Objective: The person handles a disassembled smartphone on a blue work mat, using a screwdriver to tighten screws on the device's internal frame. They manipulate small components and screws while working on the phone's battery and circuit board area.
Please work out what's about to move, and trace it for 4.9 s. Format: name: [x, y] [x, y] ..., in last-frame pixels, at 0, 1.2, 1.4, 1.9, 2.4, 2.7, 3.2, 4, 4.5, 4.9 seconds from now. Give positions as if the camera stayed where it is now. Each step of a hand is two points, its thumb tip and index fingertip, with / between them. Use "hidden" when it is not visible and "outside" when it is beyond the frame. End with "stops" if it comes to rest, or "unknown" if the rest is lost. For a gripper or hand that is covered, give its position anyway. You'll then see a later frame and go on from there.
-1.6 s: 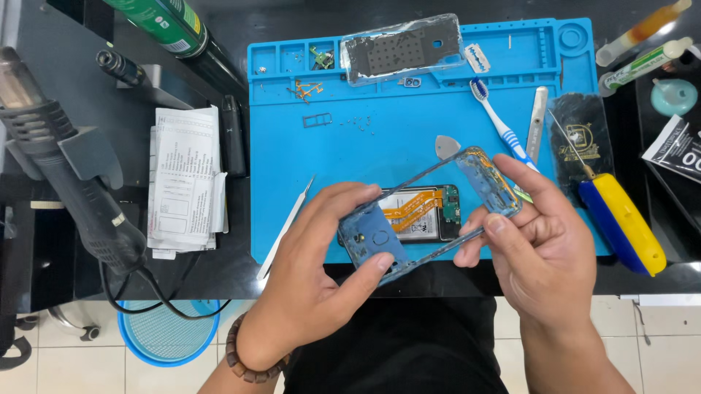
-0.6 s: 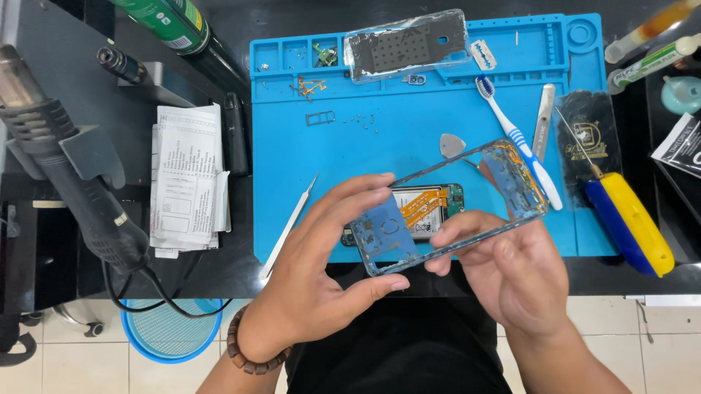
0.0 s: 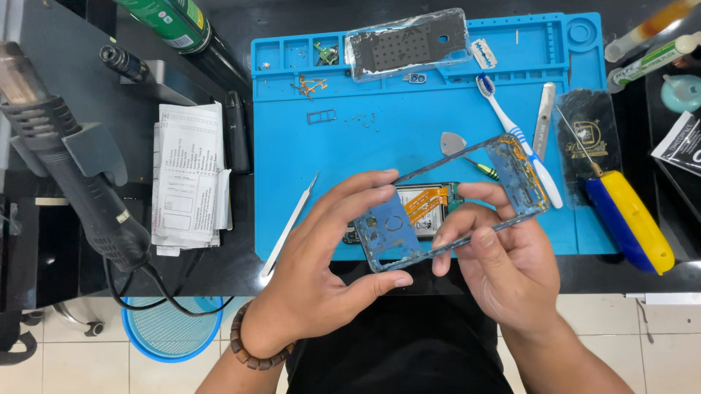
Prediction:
blue phone midframe: [451, 204] [425, 223] [423, 222] [409, 214] [407, 213] [407, 213] [406, 213] [407, 216] [405, 205] [407, 201]
opened smartphone with battery and orange cables: [414, 212] [414, 212] [414, 212] [414, 212] [414, 212] [414, 212] [405, 212] [406, 215] [404, 205] [405, 201]
left hand: [410, 279]/[393, 191] [392, 266]/[390, 191] [388, 262]/[389, 190] [369, 245]/[379, 194] [367, 245]/[379, 192] [366, 245]/[375, 193] [365, 244]/[373, 191] [357, 241]/[372, 211] [364, 231]/[364, 203] [354, 212]/[364, 198]
right hand: [483, 231]/[460, 193] [460, 275]/[478, 189] [459, 258]/[470, 182] [447, 253]/[450, 182] [448, 252]/[449, 179] [447, 252]/[445, 189] [455, 248]/[447, 190] [456, 252]/[448, 196] [474, 215]/[450, 187] [480, 203]/[451, 186]

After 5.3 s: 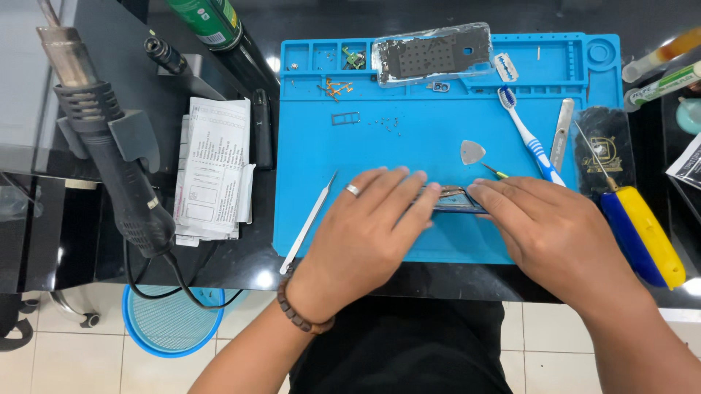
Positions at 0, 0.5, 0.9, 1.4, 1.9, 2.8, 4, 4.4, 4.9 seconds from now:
blue phone midframe: [449, 205] [466, 207] [447, 214] [433, 219] [418, 227] [399, 237] [437, 233] [457, 232] [458, 232]
opened smartphone with battery and orange cables: [449, 202] [468, 208] [449, 217] [435, 222] [420, 229] [399, 239] [438, 234] [458, 232] [460, 234]
left hand: [434, 214]/[436, 188] [449, 223]/[455, 191] [443, 224]/[449, 203] [416, 223]/[424, 212] [422, 246]/[429, 238] [400, 242]/[401, 231] [419, 234]/[424, 238] [448, 232]/[446, 229] [450, 241]/[450, 217]
right hand: [490, 208]/[474, 191] [500, 223]/[507, 204] [479, 231]/[474, 208] [438, 252]/[445, 191] [433, 230]/[432, 229] [401, 245]/[411, 229] [441, 238]/[440, 235] [458, 240]/[464, 229] [453, 246]/[457, 223]

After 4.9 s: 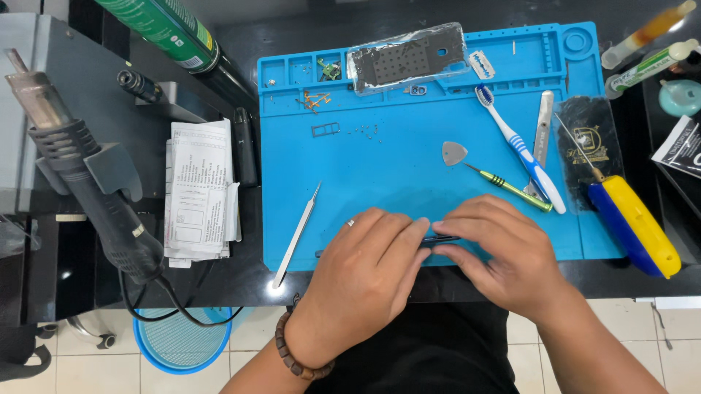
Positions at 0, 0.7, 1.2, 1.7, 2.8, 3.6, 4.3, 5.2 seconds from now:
blue phone midframe: [436, 239] [430, 263] [389, 262] [395, 255] [411, 242] [407, 225] [401, 223] [401, 223]
opened smartphone with battery and orange cables: [436, 241] [430, 265] [389, 264] [395, 256] [411, 242] [407, 225] [401, 223] [401, 223]
silver tweezers: [297, 236] [297, 236] [297, 236] [297, 236] [297, 236] [299, 221] [301, 207] [494, 49]
left hand: [427, 249]/[426, 224] [428, 288]/[423, 248] [357, 275]/[363, 260] [381, 268]/[383, 260] [386, 278]/[389, 257] [336, 248]/[311, 192] [300, 230]/[281, 196] [330, 192]/[327, 199]
right hand: [434, 253]/[436, 229] [445, 274]/[447, 255] [402, 274]/[409, 234] [399, 267]/[398, 240] [444, 260]/[444, 253] [418, 263]/[425, 201] [416, 253]/[423, 204] [502, 64]/[529, 58]

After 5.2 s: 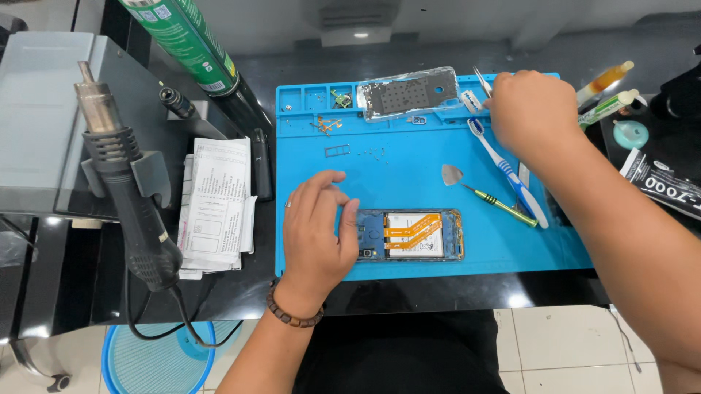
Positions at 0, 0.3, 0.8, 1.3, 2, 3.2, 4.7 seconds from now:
green precision screwdriver: [499, 205] [499, 205] [499, 201] [485, 106] [471, 116] [457, 141] [448, 135]
left hand: [352, 201]/[348, 208] [353, 199]/[347, 211] [354, 197]/[355, 191] [368, 154]/[374, 166] [389, 141]/[389, 147] [390, 138]/[383, 121] [386, 154]/[390, 157]
right hand: [489, 102]/[511, 98] [491, 107]/[510, 102] [515, 216]/[522, 202] [482, 102]/[489, 95] [460, 109]/[495, 97] [440, 144]/[486, 133] [435, 135]/[471, 123]

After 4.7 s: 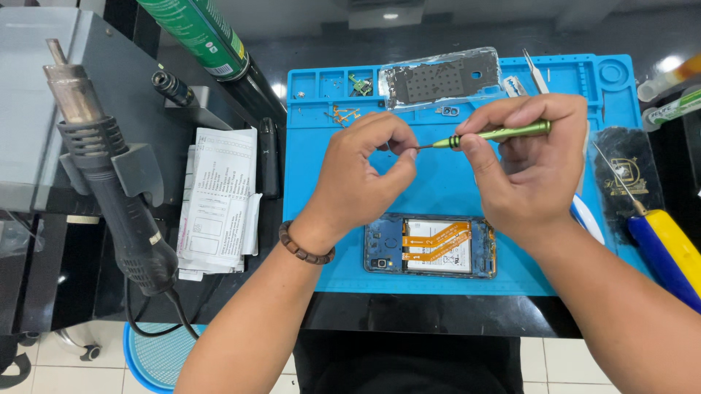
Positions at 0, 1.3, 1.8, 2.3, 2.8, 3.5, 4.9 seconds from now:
green precision screwdriver: [486, 137] [533, 108] [489, 118] [492, 120] [492, 119] [479, 133] [493, 133]
left hand: [407, 157]/[411, 161] [364, 122]/[370, 142] [376, 130]/[357, 151] [371, 113]/[399, 120] [324, 102]/[334, 96] [365, 148]/[379, 141] [410, 146]/[402, 105]
right hand: [469, 135]/[518, 123] [533, 91]/[570, 97] [487, 112]/[519, 96] [491, 117]/[523, 94] [490, 115]/[525, 96] [471, 126]/[503, 109] [490, 127]/[535, 115]

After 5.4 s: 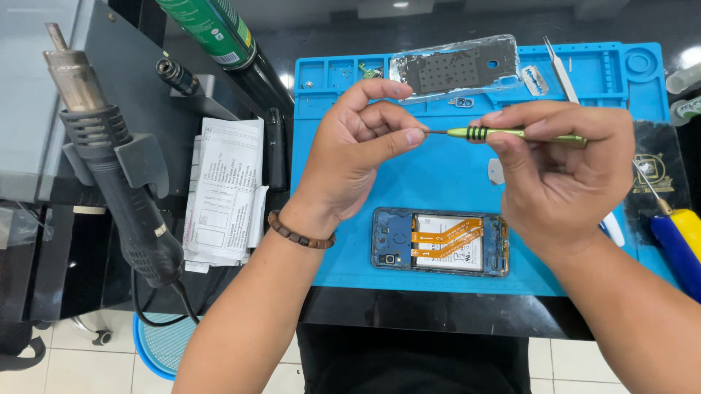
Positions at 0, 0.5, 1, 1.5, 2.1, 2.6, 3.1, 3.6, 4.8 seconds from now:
green precision screwdriver: [506, 136] [508, 131] [442, 192] [436, 196] [435, 202] stops
left hand: [419, 135]/[407, 93] [429, 154]/[419, 102] [385, 115]/[377, 111] [391, 119]/[381, 115] [387, 136]/[388, 128] [394, 134]/[388, 143] [385, 128]/[375, 140] [372, 135]/[383, 115] [377, 137]/[391, 120]
right hand: [501, 130]/[543, 130] [499, 116]/[545, 107] [427, 193]/[433, 164] [417, 204]/[420, 180] [409, 224]/[432, 197] [419, 210]/[420, 195] [404, 222]/[431, 192] [420, 215]/[427, 188] [403, 219]/[431, 196]

